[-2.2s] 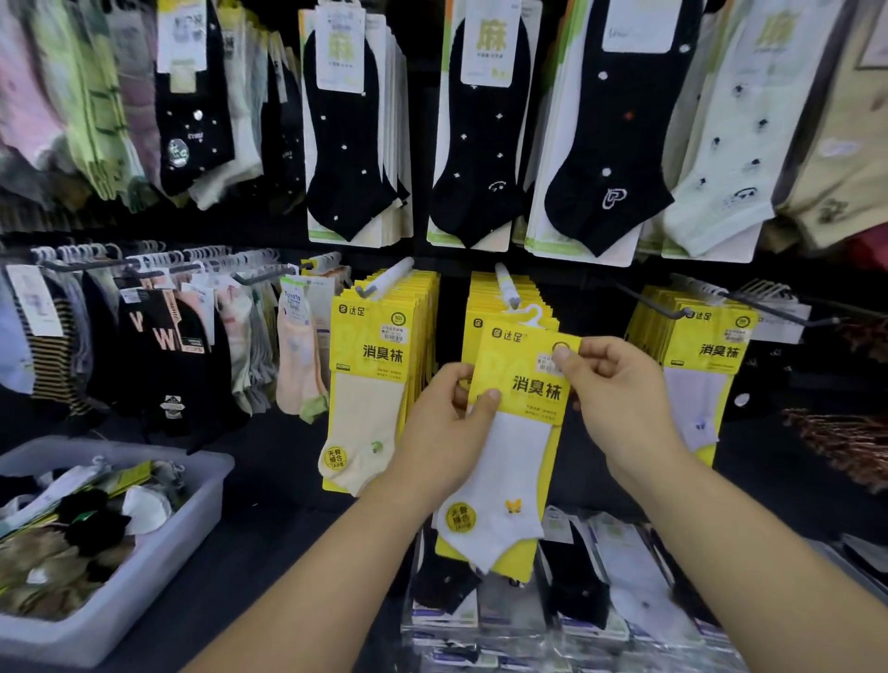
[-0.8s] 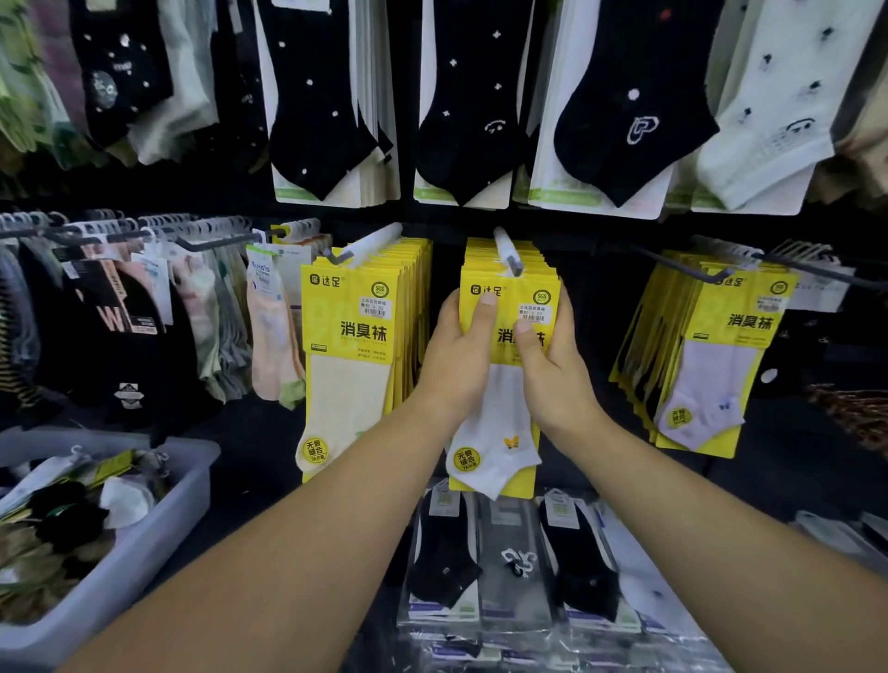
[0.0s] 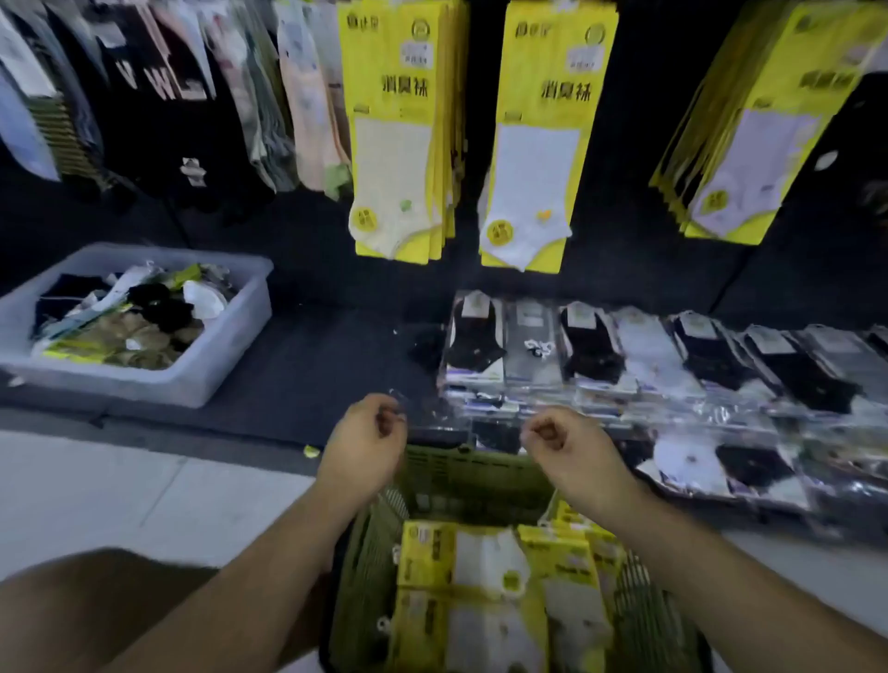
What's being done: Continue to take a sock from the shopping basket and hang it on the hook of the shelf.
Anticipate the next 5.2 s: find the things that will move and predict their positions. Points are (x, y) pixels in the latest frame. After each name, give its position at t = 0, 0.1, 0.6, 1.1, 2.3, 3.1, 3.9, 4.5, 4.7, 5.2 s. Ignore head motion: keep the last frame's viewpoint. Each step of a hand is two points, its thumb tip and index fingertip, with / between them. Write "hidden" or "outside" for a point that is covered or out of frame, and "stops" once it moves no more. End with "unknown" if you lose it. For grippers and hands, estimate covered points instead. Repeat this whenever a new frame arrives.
cream socks with green motif on yellow card: (572, 597) (572, 597) (572, 597) (572, 597) (572, 597) (572, 597) (572, 597) (563, 630) (571, 613) (495, 590)
white butterfly socks on yellow card: (469, 636) (469, 636) (469, 636) (469, 636) (445, 646) (379, 555) (442, 575) (457, 581) (454, 574) hidden
plain white socks on yellow card: (465, 559) (465, 559) (434, 561) (446, 562) (340, 552) (336, 611) (394, 615) (409, 620) (403, 617) hidden
left hand: (399, 421)/(397, 411) (372, 474)/(360, 463) (364, 549)/(356, 551) (365, 549)/(358, 547) (326, 516)/(328, 507) (351, 506)/(346, 503) (426, 528)/(413, 504) (439, 533)/(427, 515) (441, 525)/(429, 509) (462, 507)/(473, 505)
right hand: (524, 439)/(521, 444) (496, 508)/(493, 510) (441, 550)/(447, 519) (434, 554)/(442, 537) (436, 634)/(441, 600) (384, 511)/(392, 511) (567, 582)/(542, 547) (564, 590)/(559, 557) (583, 567)/(576, 536) (527, 502)/(524, 483)

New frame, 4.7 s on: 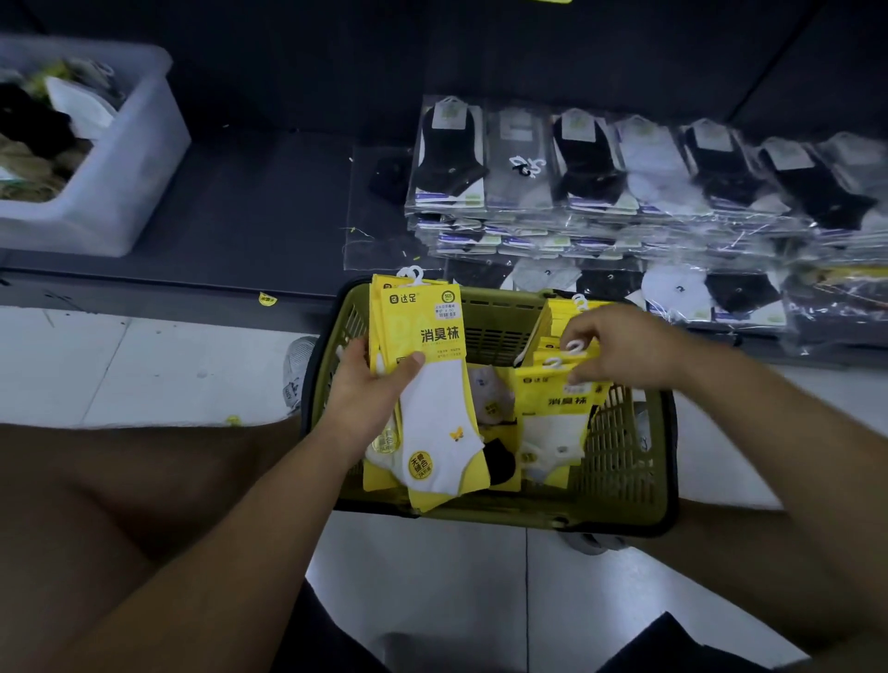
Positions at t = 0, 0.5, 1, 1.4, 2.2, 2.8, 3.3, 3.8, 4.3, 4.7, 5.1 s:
lavender socks on yellow card: hidden hidden hidden hidden hidden (575, 407) (565, 406) (565, 408) (580, 396) (641, 303) (580, 332)
lavender socks on yellow card: hidden (564, 410) (564, 410) (563, 417) (598, 395) (498, 421) (477, 418) (477, 420) (475, 413) (463, 390) (458, 336)
gray socks on yellow card: hidden hidden hidden hidden hidden (550, 481) (526, 464) (523, 464) (520, 456) (507, 426) hidden
cream socks with green motif on yellow card: (552, 423) (482, 401) (455, 403) (465, 417) (461, 392) (455, 319) (436, 322) (439, 322) (434, 319) (413, 296) (422, 211)
left hand: (418, 352)/(403, 339) (440, 331)/(452, 328) (455, 358)/(439, 336) (462, 371)/(446, 348) (450, 349)/(432, 326) (497, 361)/(470, 339) (468, 366)/(445, 340) (468, 369)/(448, 343) (463, 363)/(442, 338) (451, 339)/(429, 313) (474, 267)/(440, 240)
right hand: (567, 382)/(562, 355) (516, 316)/(513, 293) (599, 309)/(598, 316) (591, 391)/(593, 356) (624, 329)/(620, 304) (527, 295)/(535, 284) (589, 369)/(597, 349) (587, 375)/(603, 360) (609, 355)/(614, 343) (674, 247)/(678, 239) (610, 185)/(602, 192)

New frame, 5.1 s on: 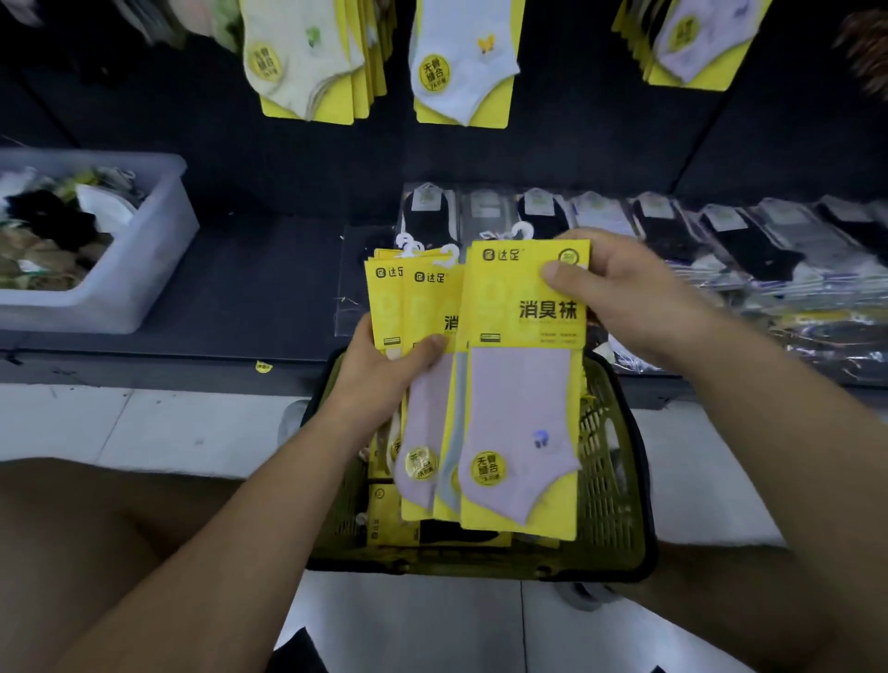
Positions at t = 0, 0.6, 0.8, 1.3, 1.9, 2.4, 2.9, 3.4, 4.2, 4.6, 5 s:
lavender socks on yellow card: (523, 389) (510, 330) (522, 243) outside outside outside outside outside hidden hidden hidden
gray socks on yellow card: (450, 444) (419, 372) (423, 266) (431, 104) (382, 82) (395, 80) (454, 52) outside outside stops
lavender socks on yellow card: (426, 395) (407, 189) outside outside outside outside outside outside hidden outside outside
gray socks on yellow card: hidden hidden hidden hidden (474, 116) (490, 114) (478, 108) (466, 103) (580, 95) (678, 156) (567, 60)
cream socks with green motif on yellow card: (386, 298) (384, 209) (371, 97) outside outside outside outside outside outside outside (477, 79)
left hand: (442, 334)/(414, 310) (465, 249)/(459, 237) (474, 152)/(449, 128) outside outside outside outside outside outside outside outside
right hand: (544, 265)/(538, 271) (536, 184)/(540, 183) (581, 79)/(578, 82) outside outside outside outside outside outside outside outside

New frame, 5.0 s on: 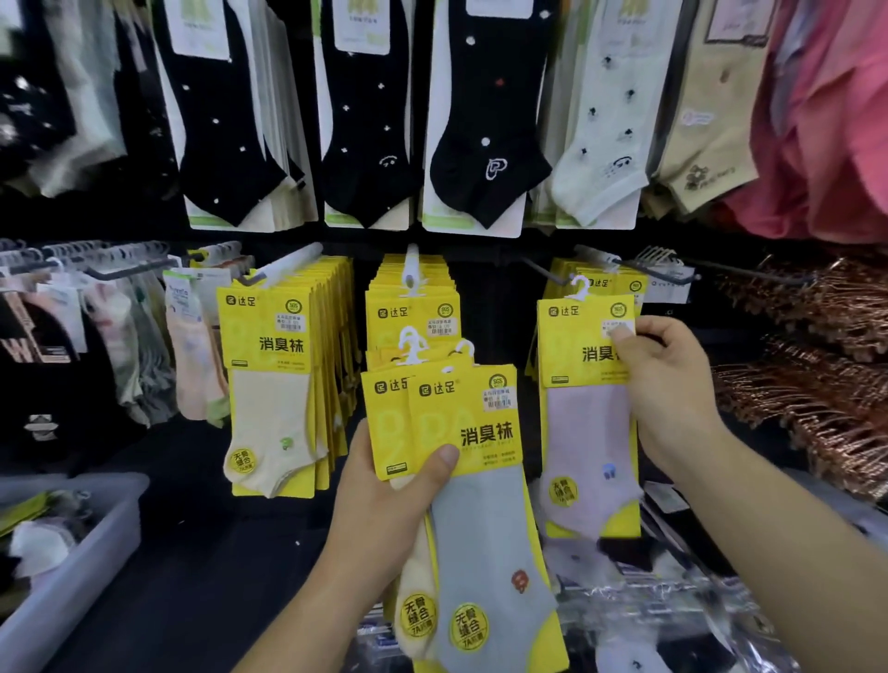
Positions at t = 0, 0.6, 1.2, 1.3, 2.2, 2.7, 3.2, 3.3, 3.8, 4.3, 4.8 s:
lavender socks on yellow card: (588, 416) (536, 374) (520, 337) (520, 337) (520, 337) (520, 337) (520, 337) (520, 337) (520, 337) hidden hidden
gray socks on yellow card: (480, 516) (468, 505) (511, 495) (535, 472) (486, 532) (480, 536) (485, 535) (484, 533) (558, 420) (531, 336) (531, 336)
cream socks with green motif on yellow card: (411, 534) (408, 535) (430, 517) (431, 512) (417, 538) (421, 556) (422, 559) (423, 557) (431, 512) (434, 513) (438, 519)
black socks on yellow card: hidden hidden hidden hidden hidden hidden hidden hidden (494, 439) (497, 464) (501, 480)
left hand: (459, 445)/(421, 416) (446, 442)/(416, 410) (454, 440)/(412, 405) (435, 448)/(404, 412) (444, 459)/(423, 423) (462, 473)/(422, 435) (471, 479)/(430, 433) (472, 466)/(433, 429) (434, 441)/(404, 411) (433, 438)/(408, 409) (454, 449)/(407, 412)
right hand: (615, 327)/(618, 326) (584, 328)/(592, 333) (516, 388)/(527, 391) (552, 369)/(555, 374) (508, 413)/(532, 430) (470, 389)/(477, 392) (496, 375)/(492, 384) (499, 368)/(495, 375) (592, 276)/(584, 281) (601, 282)/(596, 270) (446, 420)/(511, 410)

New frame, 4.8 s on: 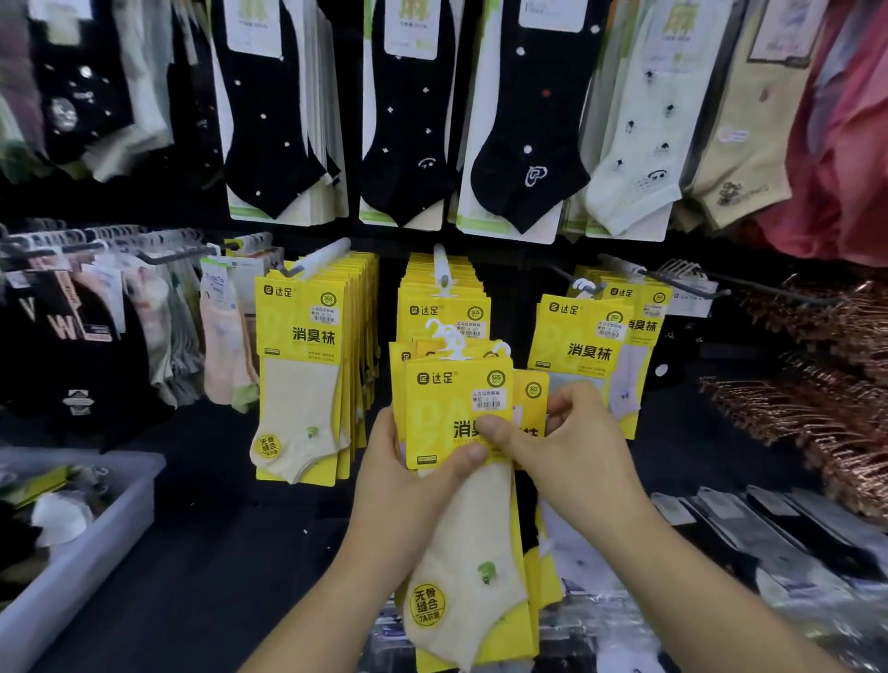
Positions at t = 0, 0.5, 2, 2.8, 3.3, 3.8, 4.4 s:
cream socks with green motif on yellow card: (465, 513) (504, 488) (533, 385) (533, 385) (533, 385) hidden hidden
black socks on yellow card: (530, 479) (452, 411) (501, 511) (586, 428) (581, 420) (575, 366) (575, 366)
white butterfly socks on yellow card: hidden hidden (423, 403) (468, 484) (474, 486) (485, 487) (535, 474)
plain white socks on yellow card: hidden hidden (436, 547) (427, 546) (418, 550) (427, 548) (432, 528)
left hand: (483, 446)/(436, 408) (459, 437)/(432, 399) (474, 438)/(447, 399) (445, 430)/(436, 404) (449, 430)/(437, 403) (460, 432)/(444, 399) (464, 436)/(452, 397)
right hand: (477, 417)/(537, 412) (551, 398)/(560, 411) (514, 406)/(520, 419) (629, 340)/(615, 341) (622, 349)/(616, 355) (528, 395)/(535, 417) (566, 397)/(555, 406)

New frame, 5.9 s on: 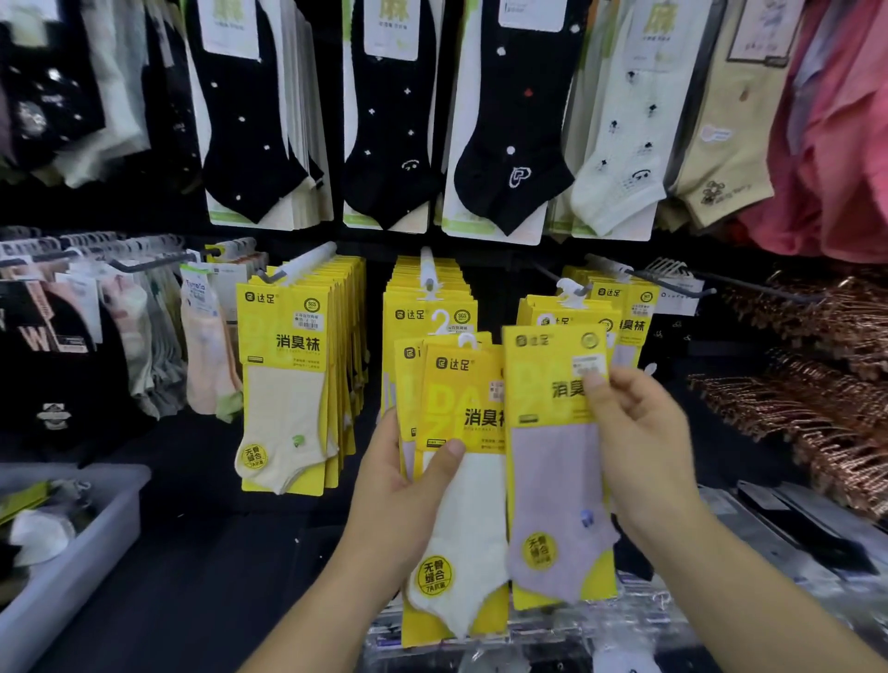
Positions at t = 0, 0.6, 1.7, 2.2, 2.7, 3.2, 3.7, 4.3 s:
lavender socks on yellow card: (558, 465) (594, 433) (530, 403) (530, 403) hidden hidden hidden hidden
plain white socks on yellow card: (461, 493) (462, 495) (598, 429) (599, 432) (526, 368) (526, 368) (526, 368) hidden
cream socks with green motif on yellow card: hidden hidden (462, 493) (462, 493) (473, 493) (576, 432) (584, 444) (596, 329)
lavender socks on yellow card: hidden hidden hidden hidden (418, 406) (456, 478) (451, 479) (519, 477)
left hand: (458, 438)/(448, 411) (451, 440)/(448, 408) (444, 434)/(445, 407) (447, 434)/(450, 407) (457, 433)/(460, 406) (450, 433)/(456, 407) (447, 431)/(456, 410) (507, 429)/(521, 409)
right hand: (588, 371)/(578, 372) (615, 339)/(608, 345) (626, 319)/(616, 332) (607, 327)/(602, 340) (532, 371)/(539, 406) (623, 309)/(605, 344) (605, 313)/(598, 353) (582, 343)/(579, 358)

